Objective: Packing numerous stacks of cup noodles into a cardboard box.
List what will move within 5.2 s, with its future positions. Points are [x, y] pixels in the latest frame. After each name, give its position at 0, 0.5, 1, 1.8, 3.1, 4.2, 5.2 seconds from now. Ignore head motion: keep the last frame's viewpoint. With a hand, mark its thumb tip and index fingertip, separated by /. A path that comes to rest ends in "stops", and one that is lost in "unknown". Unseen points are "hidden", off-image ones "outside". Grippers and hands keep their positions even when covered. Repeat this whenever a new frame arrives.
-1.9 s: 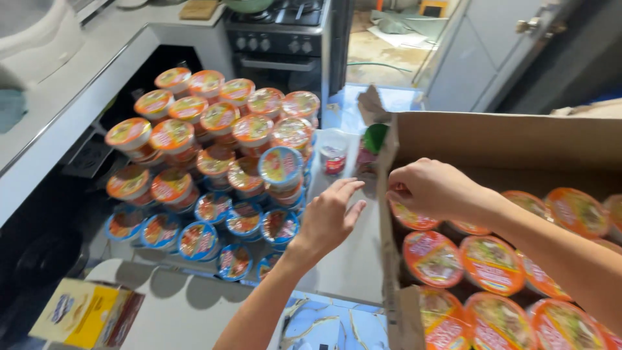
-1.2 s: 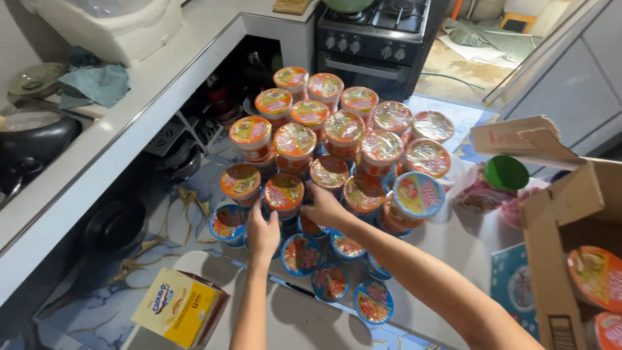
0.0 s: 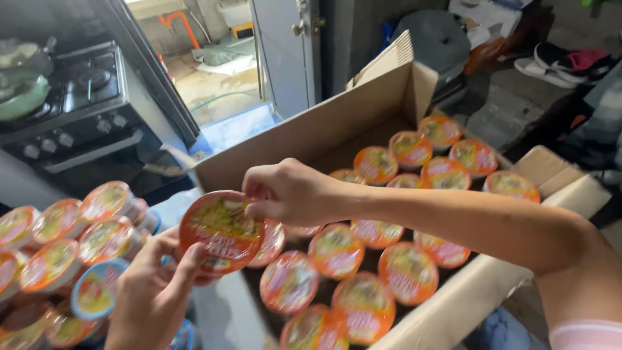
orange cup noodle stack: [222, 231] [398, 97] [413, 101] [412, 107] hidden hidden [407, 108]
orange cup noodle stack: outside outside outside outside outside outside [318, 168]
left hand: [194, 249]/[192, 255] [377, 103]/[369, 114] [398, 108]/[386, 119] [390, 113]/[377, 125] outside outside [299, 178]/[290, 180]
right hand: [250, 215]/[249, 199] [418, 89]/[412, 82] [436, 105]/[426, 92] [446, 117]/[433, 102] [104, 339]/[89, 331] outside [347, 168]/[353, 165]

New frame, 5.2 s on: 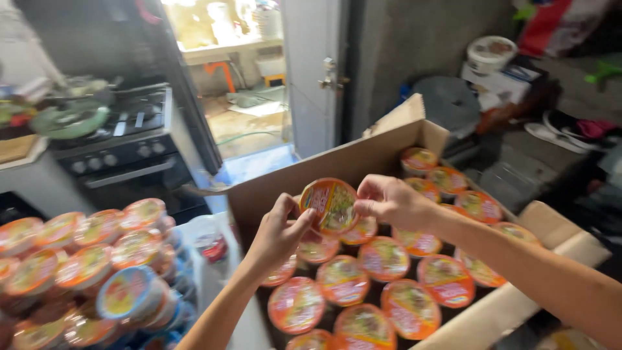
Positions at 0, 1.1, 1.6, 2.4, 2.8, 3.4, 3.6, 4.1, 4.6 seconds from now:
orange cup noodle stack: [329, 205] [388, 172] [383, 172] stops
left hand: [312, 212]/[304, 213] [372, 176]/[359, 181] [379, 183]/[370, 189] outside outside outside outside outside outside
right hand: [356, 207]/[362, 205] [412, 178]/[404, 169] [440, 187]/[423, 175] outside outside outside/[20, 308] outside/[2, 312] outside outside

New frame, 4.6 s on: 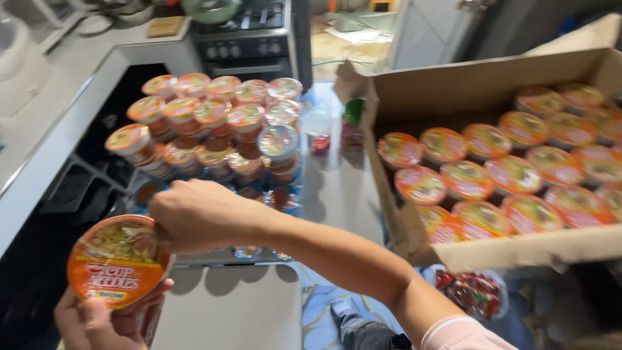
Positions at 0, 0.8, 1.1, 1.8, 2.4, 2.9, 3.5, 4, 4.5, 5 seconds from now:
orange cup noodle stack: [119, 262] [502, 74] [526, 82] [509, 101] [505, 105] [497, 110] [502, 107] stops
left hand: [108, 297]/[89, 271] [466, 82]/[453, 71] [498, 89]/[488, 87] [498, 104]/[479, 107] [493, 109]/[473, 114] [489, 113]/[465, 115] [469, 100]/[456, 100] [270, 195]/[265, 189] [164, 233]/[162, 227] [123, 167]/[108, 167]
right hand: [148, 235]/[165, 226] [522, 78]/[523, 89] [546, 77]/[547, 88] [527, 100]/[524, 106] [530, 105]/[534, 111] [527, 113]/[533, 115] [505, 109]/[513, 110] [318, 181]/[326, 176] [173, 195]/[177, 187] [152, 151]/[161, 130]

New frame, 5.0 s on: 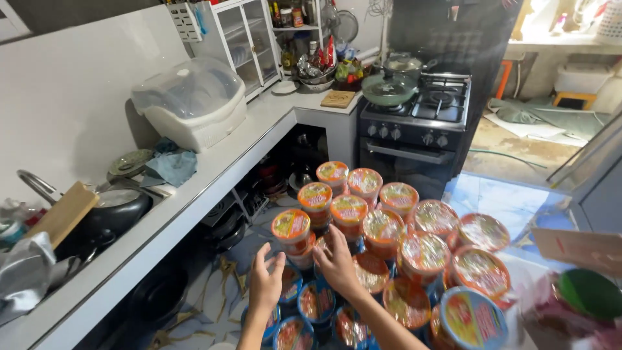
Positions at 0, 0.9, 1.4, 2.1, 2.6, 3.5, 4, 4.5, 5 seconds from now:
orange cup noodle stack: [291, 227] [297, 258] outside outside outside outside outside stops
left hand: [281, 254]/[268, 244] [271, 266]/[279, 255] outside outside outside outside outside outside outside
right hand: [314, 249]/[329, 226] [316, 257]/[314, 241] outside/[342, 339] outside outside outside outside outside outside

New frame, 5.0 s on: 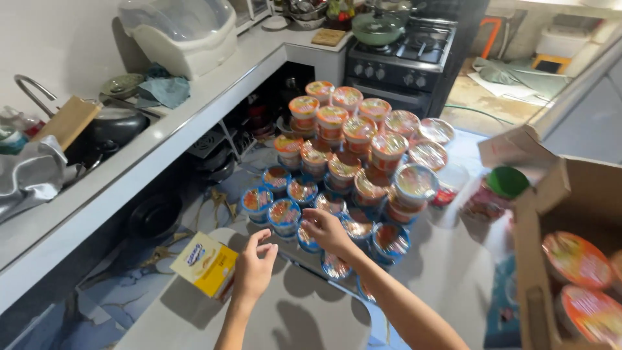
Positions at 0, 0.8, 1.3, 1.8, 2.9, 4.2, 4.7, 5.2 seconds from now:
orange cup noodle stack: [289, 146] [287, 147] [270, 171] [317, 243] outside outside stops
left hand: [276, 246]/[268, 231] [275, 156]/[270, 155] [256, 186]/[255, 180] [296, 244]/[300, 238] outside [486, 227]/[482, 215] [305, 227]/[303, 218] [301, 182]/[291, 171]
right hand: [303, 223]/[303, 212] [283, 178]/[300, 160] [288, 186]/[291, 180] [333, 225]/[343, 234] outside [518, 241]/[523, 237] [320, 212]/[321, 200] [304, 193]/[322, 178]

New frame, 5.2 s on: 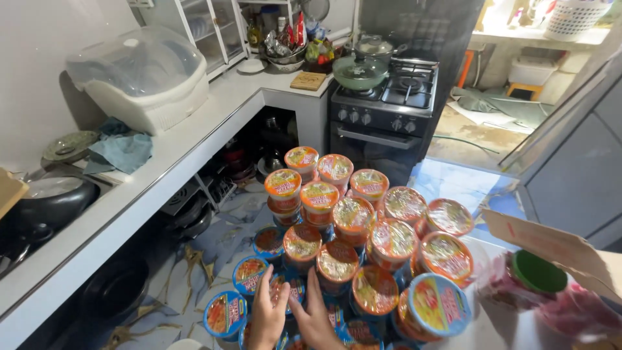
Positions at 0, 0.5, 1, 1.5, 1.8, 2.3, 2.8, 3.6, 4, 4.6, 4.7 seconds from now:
orange cup noodle stack: [302, 243] [297, 247] [278, 319] outside outside outside outside outside outside hidden hidden
left hand: [286, 285]/[272, 266] [288, 264]/[273, 249] [258, 343]/[255, 334] outside outside outside outside outside outside unknown
right hand: [291, 296]/[312, 269] [285, 298]/[308, 267] outside/[311, 324] outside outside outside outside outside outside unknown

